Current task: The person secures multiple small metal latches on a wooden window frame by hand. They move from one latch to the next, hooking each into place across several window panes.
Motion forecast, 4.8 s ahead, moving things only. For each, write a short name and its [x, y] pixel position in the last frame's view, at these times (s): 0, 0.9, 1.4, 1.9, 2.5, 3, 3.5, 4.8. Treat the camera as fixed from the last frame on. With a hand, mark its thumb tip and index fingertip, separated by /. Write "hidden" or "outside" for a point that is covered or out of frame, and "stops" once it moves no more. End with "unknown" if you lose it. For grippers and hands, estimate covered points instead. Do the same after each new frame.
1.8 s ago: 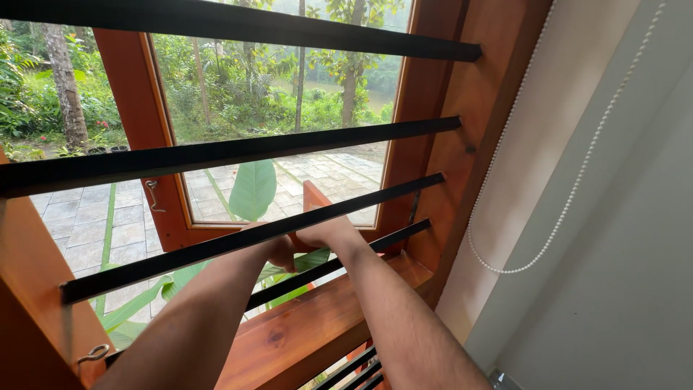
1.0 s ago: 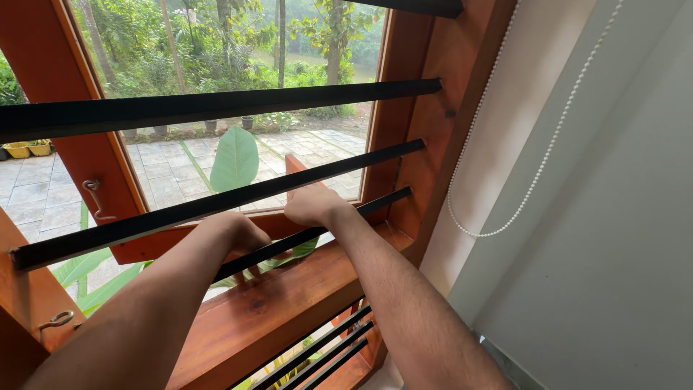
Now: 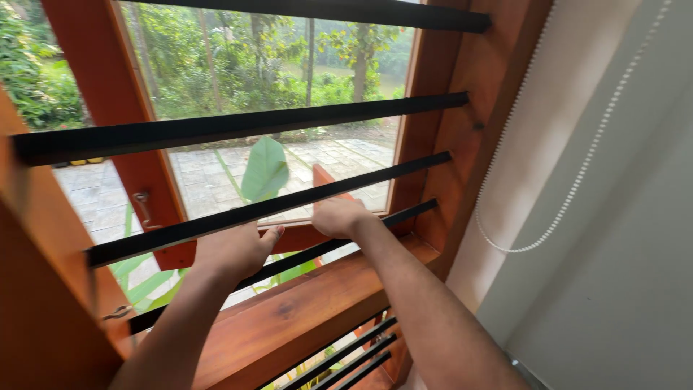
tall wooden window sash with glass: [276, 92] [274, 97] [274, 97] [274, 97] [268, 102] [268, 95] [269, 100] [264, 99]
small metal hook latch: [144, 209] [144, 209] [135, 230] [129, 243] hidden hidden hidden [127, 229]
left hand: [280, 230]/[254, 217] [275, 268]/[254, 237] [243, 293]/[219, 286] [241, 292]/[220, 294] [240, 290]/[213, 306] [245, 295]/[219, 308] [244, 299]/[216, 308] [201, 345]/[173, 313]
right hand: [324, 214]/[317, 199] [319, 246]/[315, 247] [120, 239]/[106, 232] [170, 226]/[136, 224] [176, 226]/[163, 234] [164, 247]/[166, 243] [78, 248]/[59, 228] [147, 236]/[145, 230]

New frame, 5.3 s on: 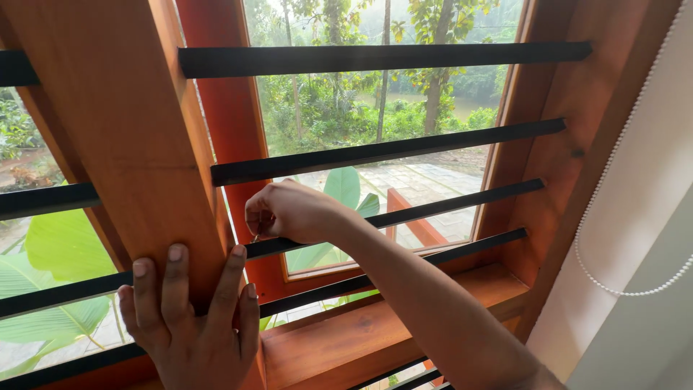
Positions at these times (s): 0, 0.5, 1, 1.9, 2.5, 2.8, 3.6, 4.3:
small metal hook latch: [258, 233] [268, 254] [269, 255] [270, 257] [261, 259] [263, 252] [257, 235] [251, 236]
left hand: [244, 286]/[236, 253] [258, 285]/[245, 255] [277, 268]/[249, 270] [264, 273]/[251, 286] [261, 268]/[245, 283] [263, 271]/[250, 273] [255, 274]/[252, 265] [253, 272]/[252, 265]
right hand: [266, 236]/[263, 231] [240, 214]/[261, 254] [247, 222]/[260, 254] [253, 223]/[265, 255] [275, 266]/[284, 266] [268, 254]/[257, 255] [266, 248]/[261, 238] [256, 252]/[255, 242]

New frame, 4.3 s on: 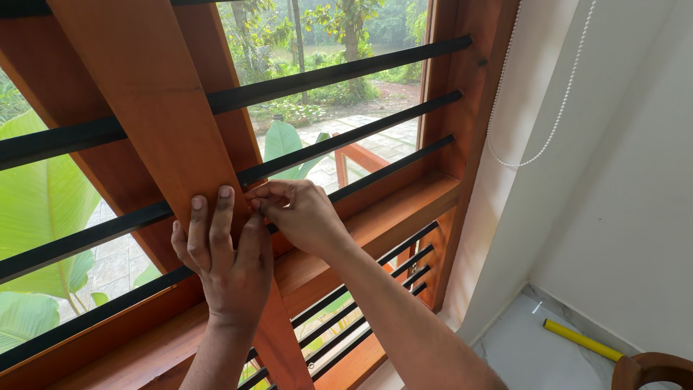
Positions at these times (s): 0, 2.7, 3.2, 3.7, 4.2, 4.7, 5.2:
left hand: [259, 222]/[257, 215] [48, 194]/outside [19, 199]/outside unknown

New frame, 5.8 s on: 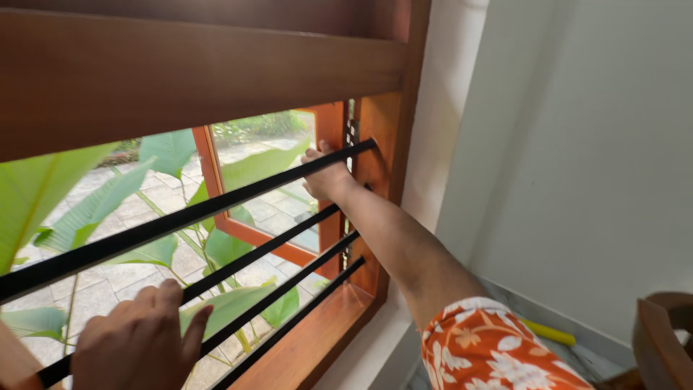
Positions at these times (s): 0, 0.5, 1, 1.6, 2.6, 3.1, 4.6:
short wooden window sash with glass: [271, 179] [246, 198] [238, 202] [234, 213] stops
large green leaf: [38, 195] [38, 195] [38, 195] [38, 195] [7, 229] outside outside
left hand: [207, 307]/[170, 303] [215, 303]/[184, 293] [219, 306]/[186, 267] [213, 292]/[160, 263] [204, 322]/[180, 291] [206, 321]/[177, 291] [208, 336]/[176, 307]
right hand: [309, 182]/[317, 173] [314, 180]/[321, 178] [319, 178]/[335, 177] [214, 212]/[210, 169] [47, 204]/[47, 182] outside [20, 169]/[35, 154]

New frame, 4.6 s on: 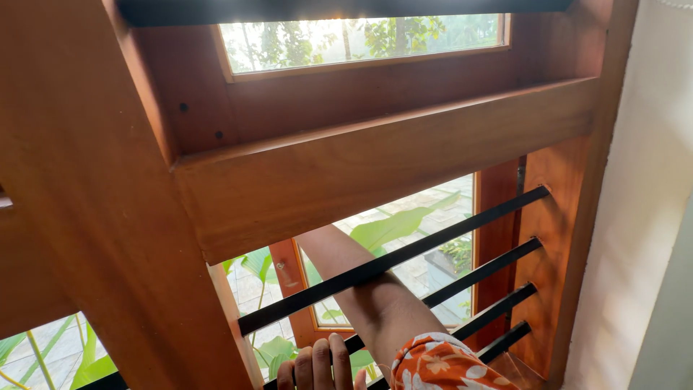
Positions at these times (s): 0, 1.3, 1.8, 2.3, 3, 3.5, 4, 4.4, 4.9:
short wooden window sash with glass: [390, 255] [390, 255] [390, 255] [378, 260] [378, 260] [369, 269] [354, 311] stops
small metal hook latch: [286, 274] [286, 274] [286, 274] [251, 322] [254, 322] [254, 322] [273, 372] [251, 373] [260, 371]
left hand: [356, 373]/[332, 336] outside outside outside outside outside stops
right hand: [240, 202]/[247, 191] [374, 347]/[377, 350] [288, 359]/[291, 348] [240, 331]/[270, 311] [260, 326]/[249, 328] [275, 317]/[271, 318] [231, 337]/[257, 377] [255, 336]/[305, 333] outside/[263, 363]

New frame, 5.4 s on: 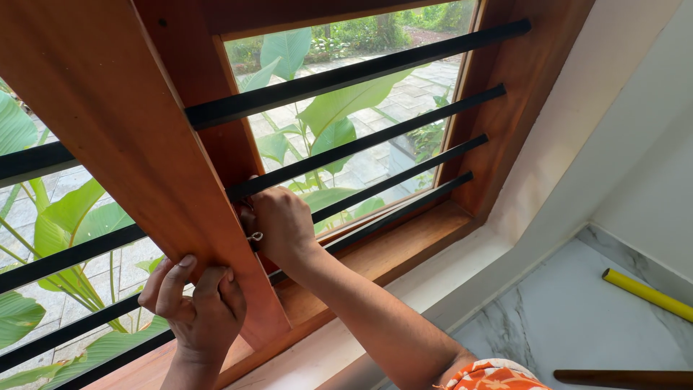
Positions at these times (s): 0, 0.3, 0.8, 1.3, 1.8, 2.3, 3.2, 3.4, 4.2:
left hand: [224, 267]/[218, 269] [221, 269]/[216, 271] [221, 269]/[217, 270] [224, 267]/[220, 267] [226, 266]/[222, 267] [224, 267]/[223, 267] [155, 236]/[150, 209] [158, 233]/[154, 210] [167, 260]/[155, 234]
right hand: [247, 212]/[256, 210] [245, 213]/[245, 207] [262, 213]/[259, 200] [259, 218]/[256, 207] [252, 221]/[245, 206] [249, 225]/[242, 213] [260, 227]/[252, 216] [261, 227]/[252, 218] [182, 250]/[176, 243]

